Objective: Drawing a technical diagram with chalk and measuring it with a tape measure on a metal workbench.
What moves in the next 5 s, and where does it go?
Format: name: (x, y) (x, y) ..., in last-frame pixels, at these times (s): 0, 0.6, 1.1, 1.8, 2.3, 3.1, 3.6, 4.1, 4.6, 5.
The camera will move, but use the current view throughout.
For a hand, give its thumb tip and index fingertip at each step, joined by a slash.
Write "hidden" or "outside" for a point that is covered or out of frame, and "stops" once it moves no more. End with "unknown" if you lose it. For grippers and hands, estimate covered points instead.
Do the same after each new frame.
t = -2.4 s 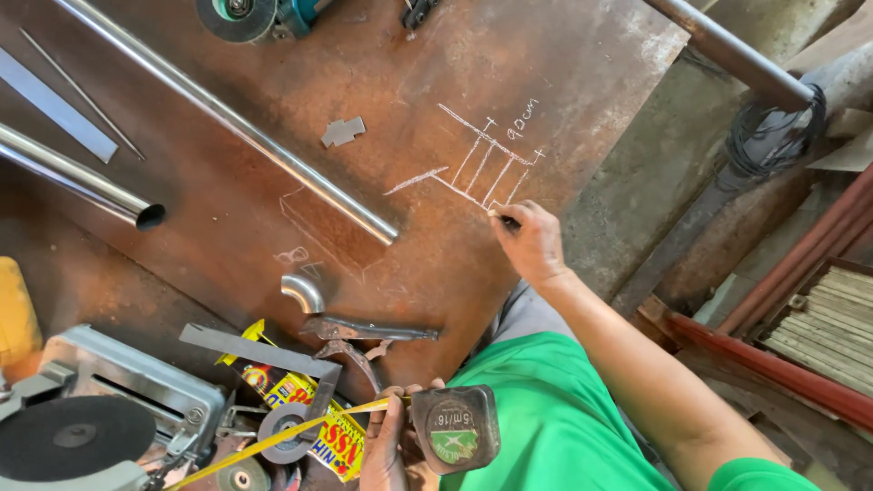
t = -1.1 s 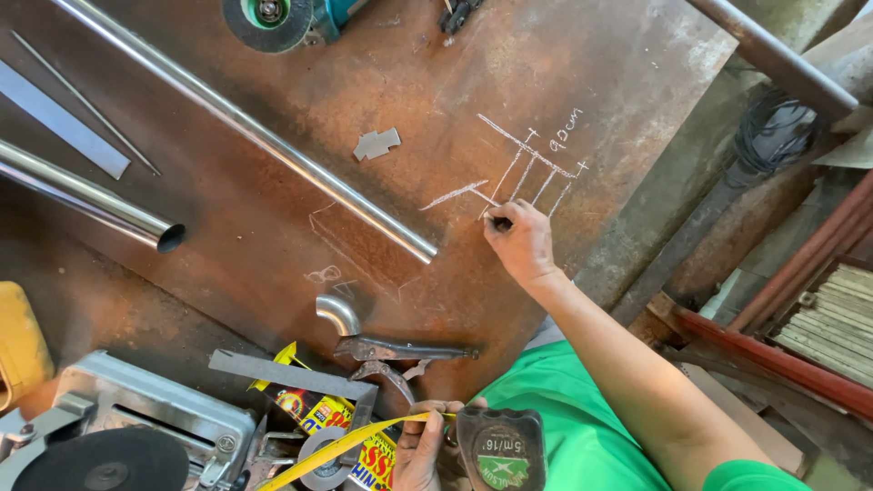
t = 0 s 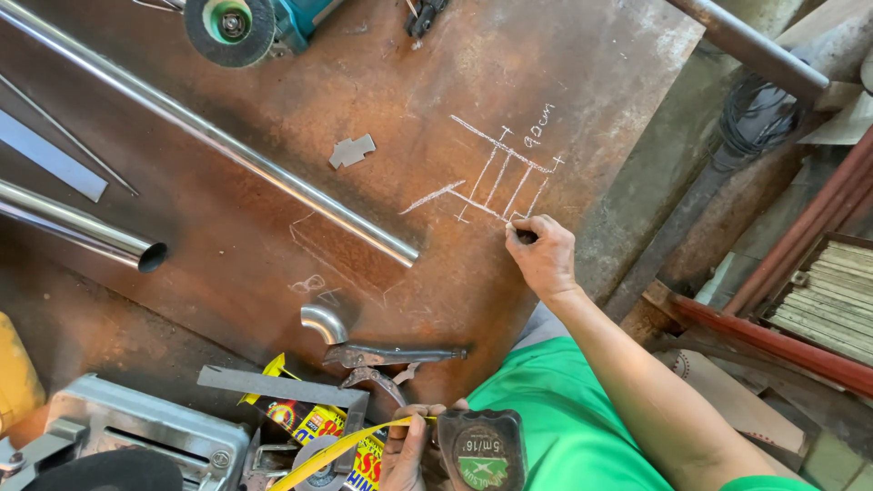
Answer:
black tape measure with yellow blade: (480, 453) (481, 453) (482, 450) (485, 455) (489, 452) (576, 476) (572, 476) (578, 470) (574, 467) (571, 467)
small white chalk piece: (509, 225) (508, 225) (497, 245) (477, 243) (486, 214) hidden hidden hidden hidden hidden
left hand: (412, 424)/(422, 410) (412, 425)/(420, 413) (414, 423)/(428, 411) (417, 432)/(421, 416) (418, 449)/(422, 433) (497, 476)/(495, 463) (495, 479)/(490, 461) (498, 472)/(495, 455) (494, 470)/(493, 453) (490, 471)/(488, 455)
right hand: (512, 233)/(515, 229) (511, 231)/(514, 227) (500, 250)/(504, 248) (480, 250)/(476, 247) (485, 228)/(481, 218) (451, 254)/(446, 253) (456, 249)/(453, 247) (462, 246)/(461, 243) (463, 244)/(459, 242) (465, 234)/(465, 231)

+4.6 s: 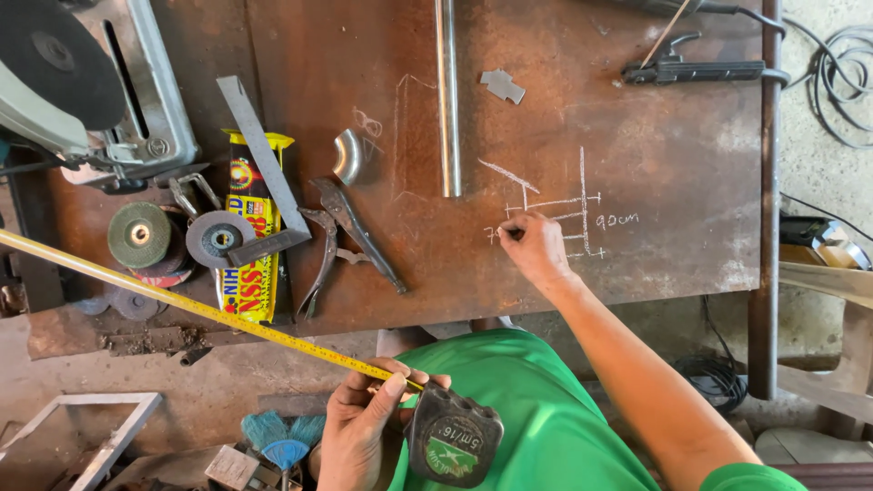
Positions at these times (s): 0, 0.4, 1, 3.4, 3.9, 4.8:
black tape measure with yellow blade: (456, 436) (453, 435) (455, 432) (687, 314) (719, 273) (634, 258)
left hand: (395, 380)/(403, 371) (391, 379)/(398, 368) (395, 377)/(401, 365) outside/(832, 474) (497, 305)/(496, 295) (501, 278)/(493, 277)
right hand: (505, 235)/(504, 231) (513, 231)/(514, 229) (519, 230)/(522, 228) (681, 337)/(660, 311) (694, 284)/(676, 265) (619, 264)/(618, 262)

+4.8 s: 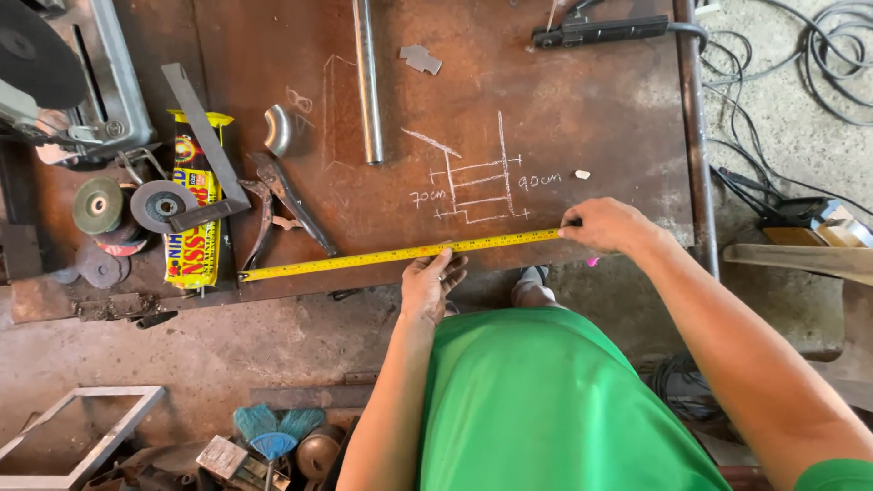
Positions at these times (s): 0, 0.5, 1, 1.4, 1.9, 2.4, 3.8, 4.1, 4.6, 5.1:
black tape measure with yellow blade: (576, 225) (623, 211) (624, 211) (620, 209) (614, 207) (599, 207) (593, 201) (591, 207) stops
left hand: (448, 251)/(445, 252) (373, 265)/(373, 263) (375, 264)/(374, 262) (370, 261)/(359, 263) (334, 266)/(331, 269) (342, 260)/(340, 263) (384, 251)/(382, 246) stops
right hand: (563, 233)/(567, 234) (611, 220)/(616, 218) (613, 221)/(616, 218) (605, 217)/(606, 218) (597, 217)/(601, 217) (584, 217)/(586, 216) (582, 212)/(585, 210) (579, 218)/(581, 217) stops

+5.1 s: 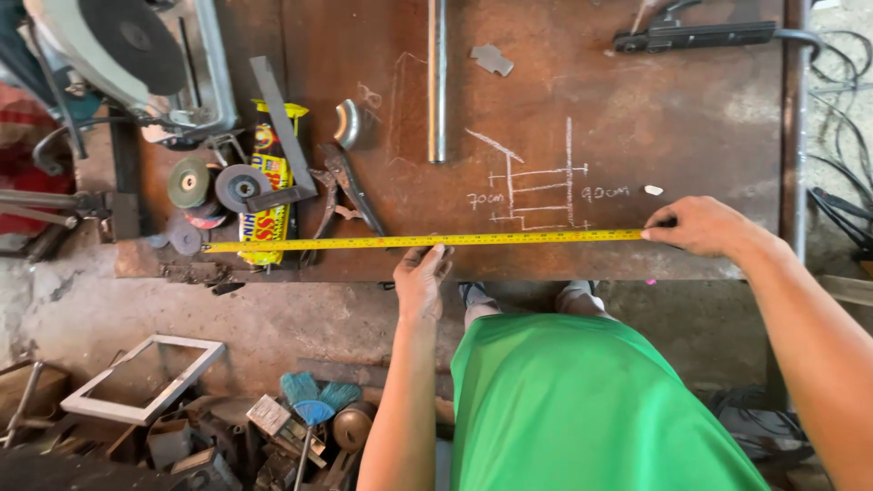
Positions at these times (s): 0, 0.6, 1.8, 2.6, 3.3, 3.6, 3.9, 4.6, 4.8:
black tape measure with yellow blade: (666, 225) (670, 223) (667, 222) (670, 224) (666, 229) (661, 228) (646, 233) (634, 240) (633, 238)
left hand: (436, 250)/(435, 244) (406, 244)/(406, 241) (405, 248)/(405, 244) (407, 249)/(405, 246) (402, 234)/(400, 229) (399, 211)/(392, 197) (439, 188)/(438, 178) (565, 189)/(580, 197) (560, 191)/(571, 195)
right hand: (653, 236)/(655, 233) (655, 233)/(658, 231) (652, 233)/(654, 230) (657, 235)/(656, 231) (649, 232)/(648, 230) (628, 231)/(627, 229) (603, 231)/(600, 228) (582, 234)/(576, 231) (582, 233)/(576, 231)

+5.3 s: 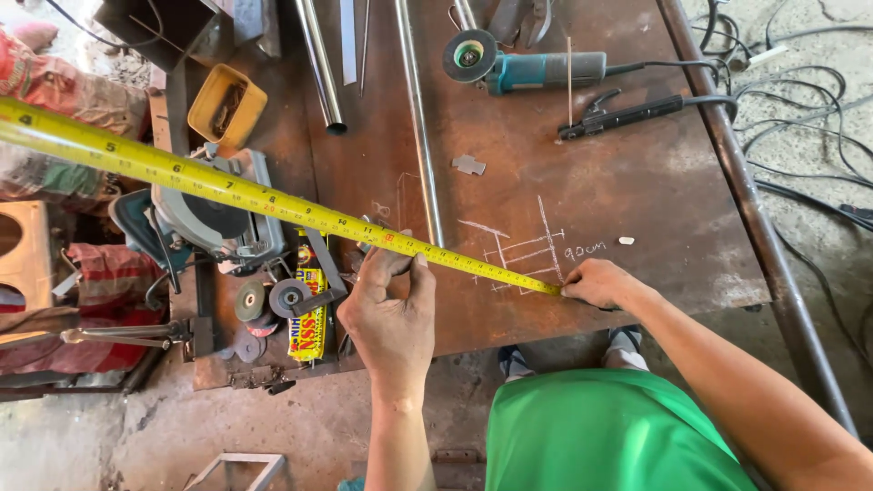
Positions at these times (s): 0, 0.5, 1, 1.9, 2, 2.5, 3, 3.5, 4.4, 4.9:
black tape measure with yellow blade: (580, 288) (589, 284) (600, 279) (462, 370) (439, 380) (420, 410) (387, 415) (369, 429) (377, 424) (379, 423)
small white chalk piece: (626, 240) (626, 240) (626, 240) (626, 240) (626, 240) (632, 248) (588, 257) (521, 260) stops
left hand: (417, 262)/(416, 252) (395, 256)/(389, 246) (334, 292)/(327, 282) (425, 337)/(431, 337) (402, 355)/(410, 358) (382, 386)/(391, 389) (352, 390)/(359, 391) (338, 402)/(346, 403) (347, 396)/(357, 400) (349, 395)/(360, 399)
right hand: (569, 294)/(567, 294) (570, 293)/(569, 292) (588, 287)/(586, 286) (523, 354)/(512, 331) (577, 293)/(578, 282) (624, 254)/(632, 253) (577, 266)/(582, 260) (509, 266)/(511, 261) stops

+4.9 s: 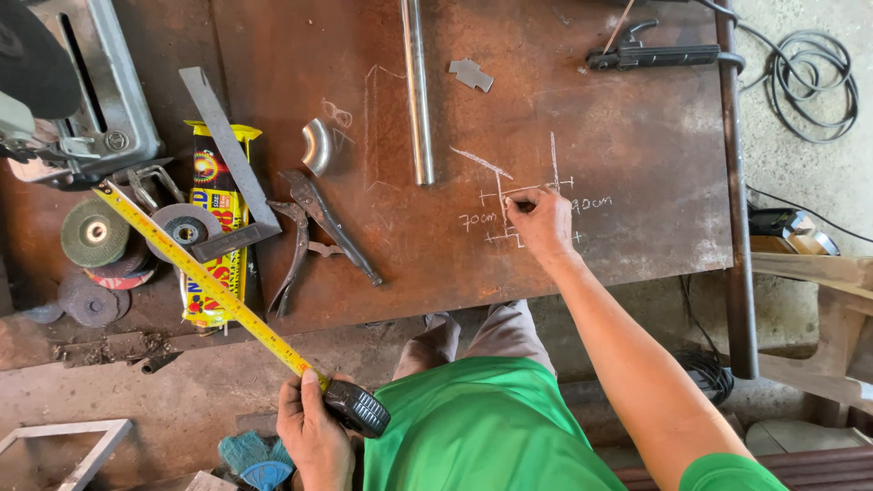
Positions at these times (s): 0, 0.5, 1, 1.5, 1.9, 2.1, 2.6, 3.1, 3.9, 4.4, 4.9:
black tape measure with yellow blade: (357, 409) (366, 404) (366, 405) (370, 404) (369, 407) (370, 404) stops
small white chalk piece: (507, 200) (505, 195) (515, 185) (506, 221) (510, 212) (503, 216) (539, 193) (538, 192) (505, 192) (513, 196) (512, 194)
left hand: (305, 377)/(320, 380) (315, 372)/(331, 374) (316, 373)/(331, 375) (321, 372)/(335, 376) (319, 374)/(335, 379) (320, 374)/(336, 377) (321, 371)/(336, 373) (324, 370)/(338, 372) (321, 375)/(337, 378) (325, 375)/(342, 378) (328, 372)/(343, 378)
right hand: (511, 207)/(512, 201) (509, 201)/(512, 196) (518, 192)/(522, 186) (507, 226)/(515, 212) (515, 220)/(529, 186) (507, 221)/(521, 185) (545, 196)/(547, 188) (540, 201)/(537, 189) (511, 200)/(510, 192) (516, 202)/(515, 197) (518, 199)/(519, 195)

